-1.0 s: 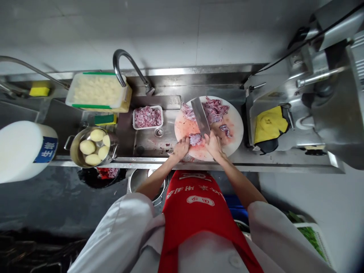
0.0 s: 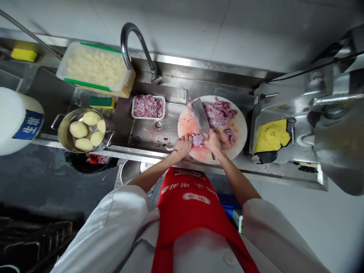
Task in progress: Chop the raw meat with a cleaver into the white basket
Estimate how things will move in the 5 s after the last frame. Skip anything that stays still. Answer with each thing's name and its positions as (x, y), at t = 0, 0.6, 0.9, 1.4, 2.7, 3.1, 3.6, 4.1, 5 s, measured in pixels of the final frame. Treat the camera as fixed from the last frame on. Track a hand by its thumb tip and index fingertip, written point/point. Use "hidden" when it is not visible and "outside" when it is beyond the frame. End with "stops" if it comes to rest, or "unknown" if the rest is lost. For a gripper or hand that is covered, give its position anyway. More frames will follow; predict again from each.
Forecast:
steel cleaver: (201, 117) (196, 121) (196, 120) (197, 127) (197, 117) (202, 117) (197, 132) (214, 140) (193, 132)
piece of raw meat: (197, 140) (195, 140) (195, 141) (193, 141) (187, 134) (164, 134) (164, 120) (178, 126) (186, 145)
left hand: (189, 141)/(190, 140) (189, 143)/(190, 140) (190, 143)/(190, 141) (187, 137)/(188, 135) (181, 135)/(183, 132) (163, 137)/(165, 134) (172, 124)/(165, 118) (181, 129)/(177, 121) (185, 150)/(186, 142)
right hand: (206, 135)/(207, 134) (203, 138)/(205, 135) (201, 137)/(204, 135) (202, 145)/(205, 141) (198, 133)/(202, 130) (205, 133)/(207, 130) (204, 147)/(207, 144) (217, 157)/(221, 152) (199, 148)/(200, 146)

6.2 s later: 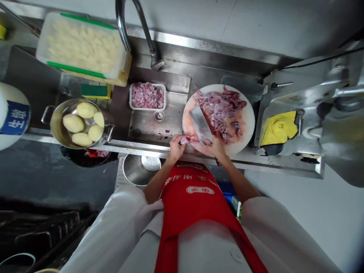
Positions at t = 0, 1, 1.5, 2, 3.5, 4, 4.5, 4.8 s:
steel cleaver: (201, 126) (223, 132) (212, 127) (208, 113) (203, 115) (204, 135) (209, 122) (197, 123)
piece of raw meat: (186, 140) (197, 122) (196, 133) (194, 134) (196, 133) (196, 139) (199, 133) (197, 140)
left hand: (186, 141)/(187, 137) (203, 126)/(194, 118) (187, 141)/(185, 138) (184, 142)/(184, 138) (191, 138)/(194, 136) (196, 138)/(197, 135) (198, 138)/(200, 134) (194, 138)/(194, 137)
right hand: (206, 141)/(208, 140) (228, 148)/(230, 145) (220, 147)/(221, 146) (214, 133)/(216, 131) (212, 136)/(214, 135) (211, 151)/(212, 150) (214, 139)/(215, 138) (206, 141)/(207, 140)

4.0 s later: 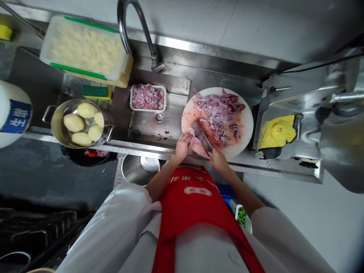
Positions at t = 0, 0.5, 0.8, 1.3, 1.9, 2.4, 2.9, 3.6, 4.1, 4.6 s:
steel cleaver: (202, 137) (208, 124) (196, 125) (194, 123) (196, 123) (190, 127) (216, 133) (217, 140) (219, 143) (212, 147)
piece of raw meat: (195, 141) (197, 135) (195, 141) (194, 142) (192, 140) (190, 142) (201, 134) (198, 141) stops
left hand: (194, 140)/(195, 137) (196, 140)/(198, 136) (192, 139)/(192, 139) (192, 140)/(193, 139) (189, 141)/(188, 139) (187, 143)/(186, 142) (192, 116)/(190, 115) (198, 146)/(198, 141) (203, 146)/(203, 143) (197, 146)/(198, 147)
right hand: (209, 153)/(210, 152) (212, 141)/(213, 140) (203, 143)/(205, 142) (199, 142)/(202, 140) (201, 139)/(203, 136) (195, 144)/(199, 140) (218, 150)/(220, 148) (219, 157)/(219, 157) (221, 160)/(222, 161) (219, 165)/(221, 165)

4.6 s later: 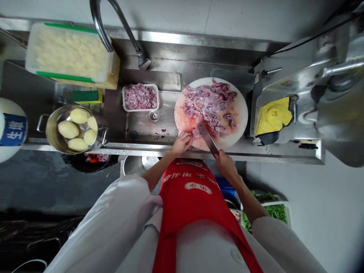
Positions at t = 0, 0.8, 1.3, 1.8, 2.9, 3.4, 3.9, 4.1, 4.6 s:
steel cleaver: (208, 139) (202, 135) (193, 127) (189, 120) (226, 155) (199, 141) (188, 129) (207, 148) (203, 130)
piece of raw meat: (195, 134) (192, 135) (191, 138) (189, 138) (203, 136) (196, 133) hidden hidden hidden
left hand: (192, 140)/(193, 141) (198, 138)/(200, 136) (195, 141)/(195, 138) (188, 140)/(187, 136) (207, 136)/(209, 131) (198, 129)/(200, 124) unknown
right hand: (216, 156)/(218, 156) (209, 150)/(210, 149) (201, 144)/(202, 143) (197, 135)/(199, 132) (227, 169)/(228, 170) (194, 155)/(193, 153) (189, 147)/(190, 147) (208, 163)/(207, 163) (207, 145)/(206, 144)

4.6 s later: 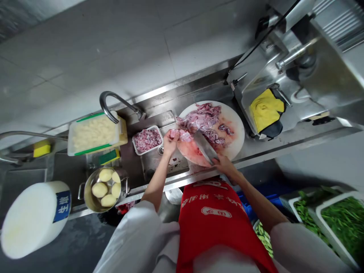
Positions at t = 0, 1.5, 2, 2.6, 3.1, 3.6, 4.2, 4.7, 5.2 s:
steel cleaver: (206, 147) (216, 145) (217, 144) (223, 154) (218, 148) (199, 146) (188, 142) (185, 143) (187, 144)
piece of raw meat: (180, 136) (198, 148) (198, 148) (198, 148) (201, 145) (196, 154) stops
right hand: (215, 160)/(214, 160) (224, 157)/(224, 157) (225, 158)/(226, 159) (230, 168)/(231, 168) (229, 160)/(230, 161) (216, 156)/(217, 154) (206, 148)/(207, 144) (201, 148)/(202, 143) (201, 148)/(203, 145)

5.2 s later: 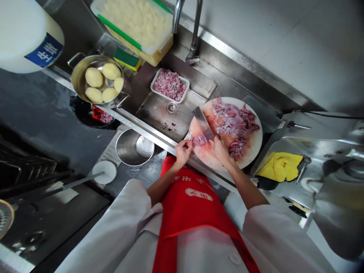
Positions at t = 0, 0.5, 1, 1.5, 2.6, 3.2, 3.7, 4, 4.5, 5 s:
steel cleaver: (204, 124) (199, 125) (197, 130) (216, 134) (237, 153) (219, 151) (220, 145) (214, 128) (210, 119) (227, 116)
piece of raw meat: (198, 140) (195, 140) (190, 142) (200, 142) (205, 141) (202, 138) (204, 138) (202, 141) (200, 140) (203, 147)
left hand: (191, 142)/(192, 142) (192, 143)/(192, 143) (193, 143)/(192, 142) (201, 144)/(205, 143) (215, 142)/(218, 142) (206, 137)/(205, 138) (209, 134)/(209, 132) (208, 133)/(207, 134) (207, 136)/(208, 125) (209, 154)/(209, 141)
right hand: (212, 139)/(213, 139) (206, 143)/(208, 142) (201, 146)/(203, 146) (218, 150)/(219, 151) (232, 171)/(231, 171) (220, 170)/(219, 170) (218, 162)/(218, 162) (211, 147)/(211, 147) (206, 137)/(208, 139) (222, 135)/(223, 132)

